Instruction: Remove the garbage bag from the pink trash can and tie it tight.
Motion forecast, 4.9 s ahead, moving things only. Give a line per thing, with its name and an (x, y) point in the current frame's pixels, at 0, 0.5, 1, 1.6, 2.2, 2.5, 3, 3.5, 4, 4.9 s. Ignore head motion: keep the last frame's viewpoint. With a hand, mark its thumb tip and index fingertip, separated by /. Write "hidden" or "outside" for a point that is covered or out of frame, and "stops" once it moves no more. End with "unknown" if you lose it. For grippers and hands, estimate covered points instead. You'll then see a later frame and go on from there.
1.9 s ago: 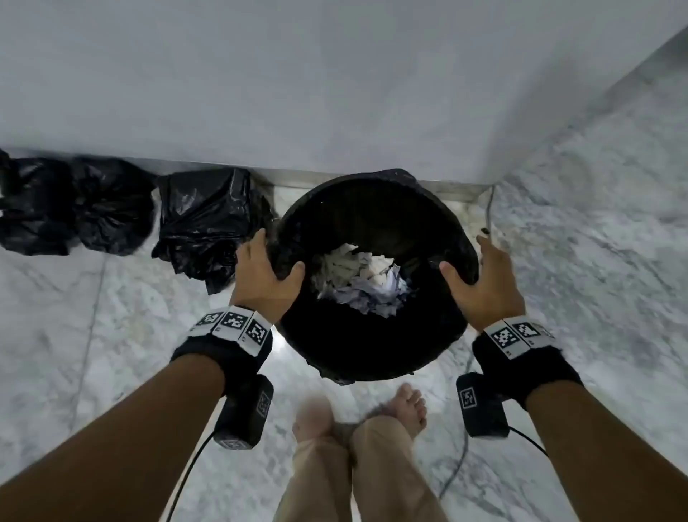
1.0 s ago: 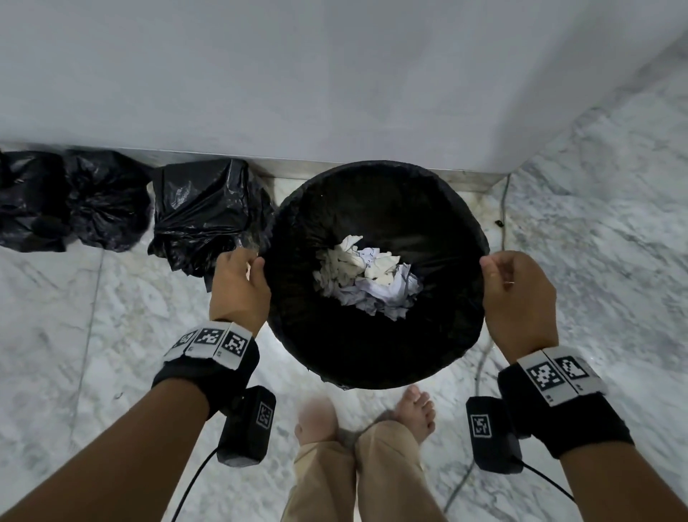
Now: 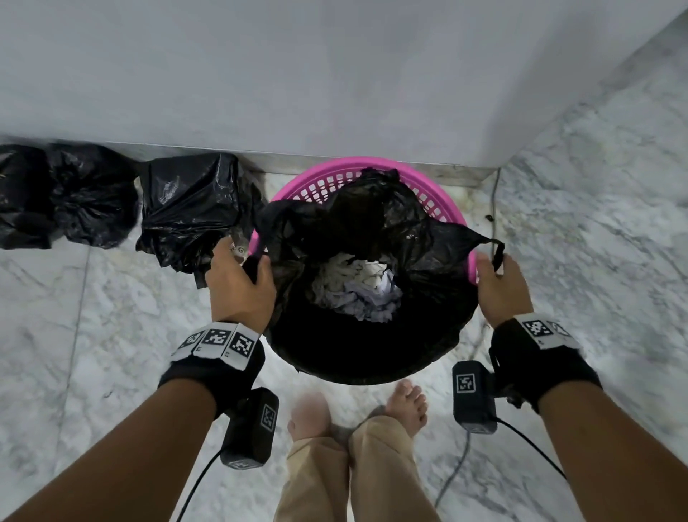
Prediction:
black garbage bag with paper waste: (368, 282) (361, 288) (359, 295) (369, 285) (369, 293) (365, 303) (361, 308) (371, 309) (366, 294) (351, 289)
left hand: (264, 256)/(233, 239) (253, 259)/(256, 277) (246, 230)/(254, 242) (322, 267)/(328, 242) (331, 243)/(339, 225) (345, 248)/(351, 246) (353, 254)/(336, 247) (354, 272)/(367, 273) (339, 255)/(357, 264) (344, 247)/(363, 245)
right hand: (478, 253)/(487, 249) (474, 255)/(460, 267) (499, 216)/(477, 212) (424, 251)/(446, 266) (381, 253)/(378, 218) (369, 250)/(362, 236) (360, 245)/(354, 275) (351, 247)/(338, 255) (360, 246)/(346, 251) (366, 243)/(372, 237)

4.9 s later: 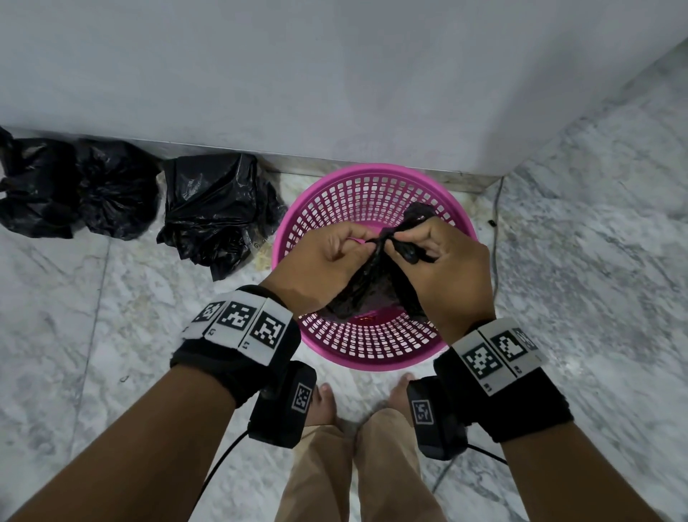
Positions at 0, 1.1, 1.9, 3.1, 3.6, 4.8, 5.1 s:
black garbage bag with paper waste: (376, 282) (371, 265) (372, 279) (362, 253) (379, 278) (345, 258) (226, 168)
left hand: (371, 245)/(388, 244) (298, 236)/(331, 232) (335, 263)/(344, 251) (274, 213)/(282, 218) (358, 239)/(361, 231) (292, 200)/(291, 194) (145, 151)/(145, 126)
right hand: (390, 242)/(395, 237) (445, 263)/(423, 258) (388, 243)/(399, 247) (451, 224)/(450, 223) (388, 221)/(396, 224) (354, 168)/(359, 172) outside

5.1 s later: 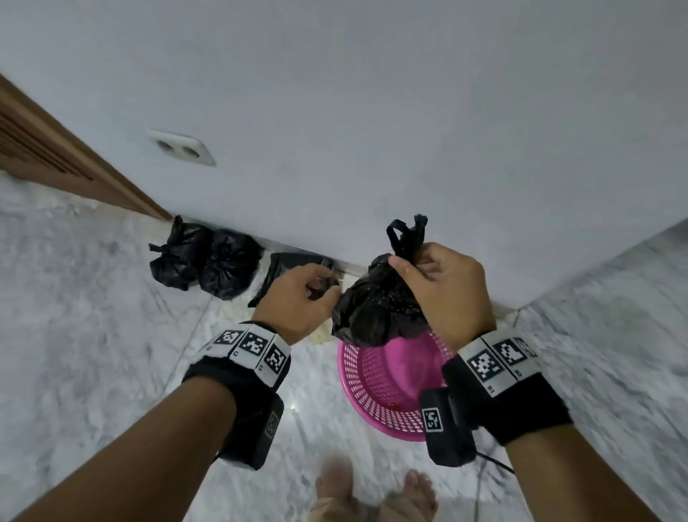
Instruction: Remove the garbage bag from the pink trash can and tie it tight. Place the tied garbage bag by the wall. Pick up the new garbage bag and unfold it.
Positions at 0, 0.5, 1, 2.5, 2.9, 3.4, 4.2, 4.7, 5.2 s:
black garbage bag with paper waste: (378, 305) (273, 304) (100, 354) (165, 293) (182, 302) (183, 302) (177, 304) stops
empty black garbage bag: (285, 269) (285, 269) (285, 269) (285, 269) (285, 269) (285, 269) (285, 269) (285, 269) (292, 285)
left hand: (339, 287)/(334, 273) (168, 310)/(167, 292) outside (133, 298)/(139, 285) (152, 301)/(154, 300) (153, 308)/(157, 291) (141, 285)/(150, 273) (208, 286)/(215, 275) (269, 287)/(267, 277)
right hand: (394, 258)/(396, 256) (203, 177)/(224, 186) outside (122, 269)/(130, 272) (152, 296)/(160, 285) (159, 301)/(164, 289) (177, 290)/(189, 281) (256, 301)/(267, 295) (285, 304)/(296, 285)

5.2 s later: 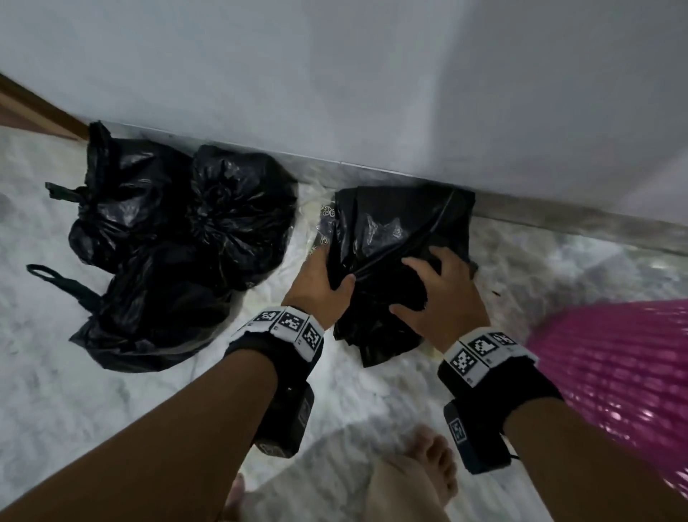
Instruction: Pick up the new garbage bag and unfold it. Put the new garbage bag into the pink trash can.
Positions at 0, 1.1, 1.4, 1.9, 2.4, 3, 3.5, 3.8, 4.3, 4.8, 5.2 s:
empty black garbage bag: (392, 258) (346, 214) (327, 282) (403, 451) outside hidden hidden hidden outside outside outside
left hand: (355, 275)/(339, 247) (466, 240)/(464, 316) unknown
right hand: (393, 307)/(407, 261) (418, 484)/(454, 260) unknown

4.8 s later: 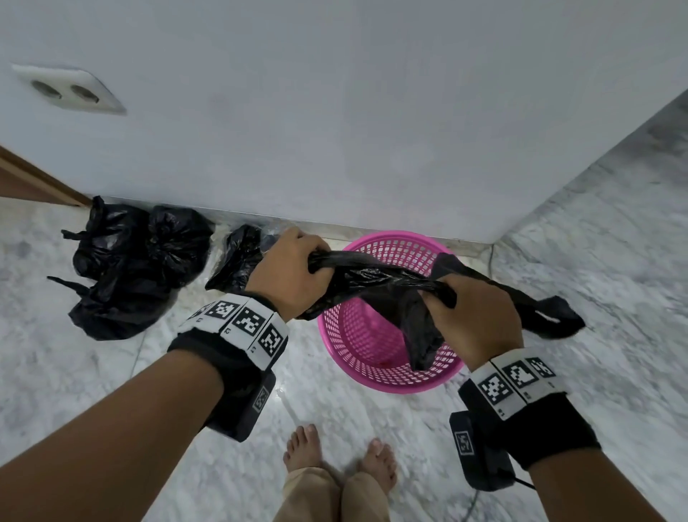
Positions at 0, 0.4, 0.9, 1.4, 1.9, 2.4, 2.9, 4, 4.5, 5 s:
empty black garbage bag: (389, 288) (389, 293) (385, 303) (389, 289) (410, 283) (414, 276) (407, 293) (409, 283) (411, 277) (403, 269)
left hand: (327, 263)/(330, 252) (311, 260)/(314, 249) (319, 302)/(336, 292) (348, 301)/(339, 259) (375, 302)/(355, 252) (372, 290)/(344, 238) (357, 298)/(335, 261) (353, 276)/(348, 252) (358, 277)/(350, 248) (358, 269)/(345, 236)
right hand: (422, 289)/(434, 298) (445, 304)/(449, 306) (425, 304)/(429, 287) (414, 304)/(429, 276) (462, 282)/(455, 270) (482, 266)/(472, 265) (473, 275)/(464, 268) (477, 261)/(476, 260) (477, 251)/(464, 252) (454, 250)/(457, 252)

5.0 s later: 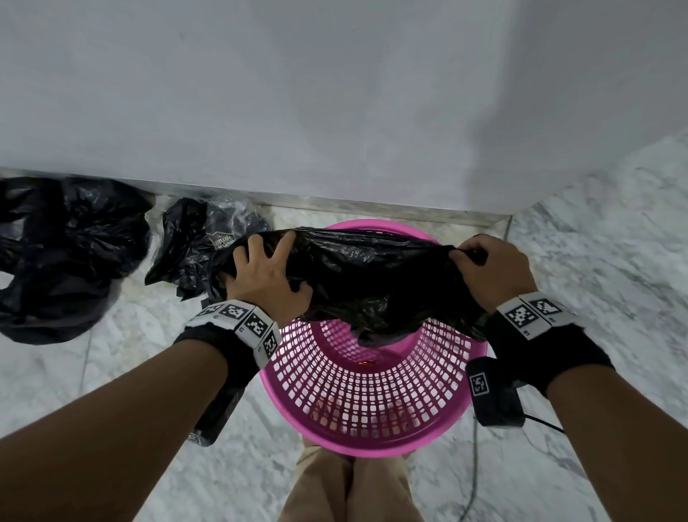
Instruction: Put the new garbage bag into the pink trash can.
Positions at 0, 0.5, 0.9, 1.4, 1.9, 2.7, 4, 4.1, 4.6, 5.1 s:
empty black garbage bag: (376, 280) (375, 265) (375, 266) (371, 268) (374, 266) (375, 303) (376, 322) (376, 321) (381, 334) (379, 330)
left hand: (309, 284)/(290, 232) (310, 261)/(286, 212) (312, 252)/(295, 268) (298, 245)/(291, 252) (294, 235)/(293, 247) (267, 338)/(254, 292) (293, 418)/(289, 406) (295, 423)/(292, 406) (295, 439)/(292, 424) (302, 446)/(304, 442)
right hand: (454, 251)/(458, 250) (451, 224)/(457, 242) (461, 238)/(466, 229) (440, 243)/(444, 249) (456, 238)/(456, 264) (466, 357)/(483, 310) (474, 395)/(477, 408) (472, 401)/(472, 409) (461, 427)/(466, 422) (464, 429)/(473, 415)

